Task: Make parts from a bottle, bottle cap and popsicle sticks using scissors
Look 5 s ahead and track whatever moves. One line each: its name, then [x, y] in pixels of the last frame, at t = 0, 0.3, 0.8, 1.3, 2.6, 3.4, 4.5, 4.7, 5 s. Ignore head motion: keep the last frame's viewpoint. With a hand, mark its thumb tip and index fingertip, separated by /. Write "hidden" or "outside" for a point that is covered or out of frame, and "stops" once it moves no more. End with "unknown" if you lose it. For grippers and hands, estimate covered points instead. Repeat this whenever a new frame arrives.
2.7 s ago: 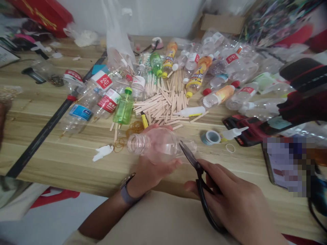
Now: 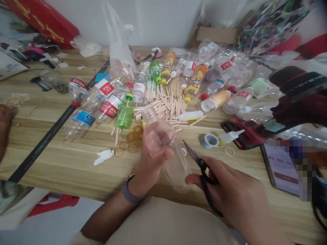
clear unlabeled plastic bottle: [167, 150] [157, 157] [154, 168] [157, 170] [163, 150] [154, 134] [147, 143] [147, 141] [149, 140]
black scissors: [204, 173] [212, 157] [209, 154] [212, 151] hidden [201, 164] [199, 168] stops
left hand: [171, 148]/[160, 126] [156, 116]/[171, 129] [163, 126]/[178, 142] [162, 127]/[177, 148] [155, 138]/[180, 153] [167, 144]/[164, 133] [171, 155]/[163, 138] [170, 153]/[165, 139] [169, 153]/[165, 140]
right hand: [191, 178]/[202, 162] [198, 168]/[206, 145] [213, 156]/[209, 148] [234, 152]/[215, 148] unknown

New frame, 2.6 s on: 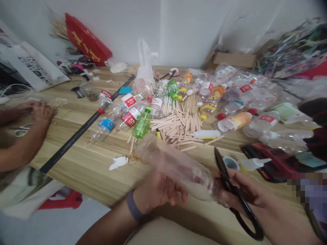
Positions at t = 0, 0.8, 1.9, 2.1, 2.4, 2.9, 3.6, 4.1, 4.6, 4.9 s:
clear unlabeled plastic bottle: [179, 167] [171, 149] [163, 157] [164, 155] [166, 154] [166, 153] [163, 154] [163, 154] [161, 155] [159, 155]
black scissors: hidden [219, 190] [218, 194] [217, 191] [218, 191] [224, 192] [223, 195] [223, 192] [230, 196] [229, 201]
left hand: [171, 153]/[196, 173] [183, 161]/[180, 149] [187, 174]/[179, 154] [186, 172]/[181, 155] [186, 171]/[182, 156] [185, 172]/[179, 152] [185, 176]/[177, 153] [188, 175]/[175, 152] [188, 177]/[179, 154] [189, 178]/[174, 150]

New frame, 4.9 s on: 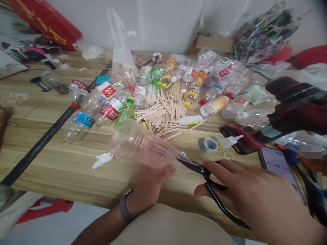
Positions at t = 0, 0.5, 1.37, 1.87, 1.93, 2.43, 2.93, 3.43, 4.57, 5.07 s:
clear unlabeled plastic bottle: [144, 146] [149, 145] [158, 143] [155, 140] [155, 140] [145, 142] [149, 141] [156, 138] [154, 136] [157, 138]
black scissors: [209, 177] [207, 172] [216, 174] [208, 170] [208, 171] [206, 171] [204, 168] [200, 169] [201, 170] [203, 168]
right hand: [201, 184]/[204, 165] [206, 174]/[208, 164] [199, 174]/[200, 170] [200, 177]/[202, 161] [202, 177]/[203, 161] [204, 168]/[208, 165] [201, 167]/[203, 158] [190, 173]/[194, 160] [192, 174]/[199, 162] [192, 170]/[204, 163]

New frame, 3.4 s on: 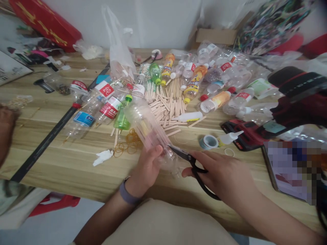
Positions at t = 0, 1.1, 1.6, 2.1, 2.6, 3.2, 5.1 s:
clear unlabeled plastic bottle: [152, 135] [150, 134] [154, 135] [157, 137] [166, 145] [165, 148] [160, 169]
black scissors: [196, 165] [198, 167] [199, 164] [201, 160] [199, 160] [198, 160] [200, 157]
right hand: [185, 170]/[191, 157] [187, 170]/[196, 159] [186, 166]/[201, 160] [195, 160]/[199, 153] [195, 159]/[199, 151] [189, 161]/[198, 157] [196, 160]/[191, 145]

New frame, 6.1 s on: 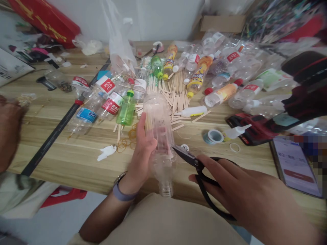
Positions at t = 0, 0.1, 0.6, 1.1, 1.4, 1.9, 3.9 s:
clear unlabeled plastic bottle: [160, 142] [161, 142] [167, 150] [166, 149] [165, 145] [166, 144] [171, 153]
black scissors: [201, 169] [202, 168] [203, 166] [207, 165] [206, 167] [207, 164] [212, 154]
left hand: [159, 138]/[143, 114] [158, 137]/[144, 115] [161, 134]/[164, 124] [159, 136]/[155, 120] [161, 137]/[150, 117] [162, 138]/[150, 118] [167, 136]/[183, 148]
right hand: [205, 173]/[197, 155] [205, 172]/[197, 155] [207, 170]/[201, 155] [201, 173]/[200, 154] [201, 176]/[201, 155] [203, 165]/[204, 153] [241, 159]/[213, 151]

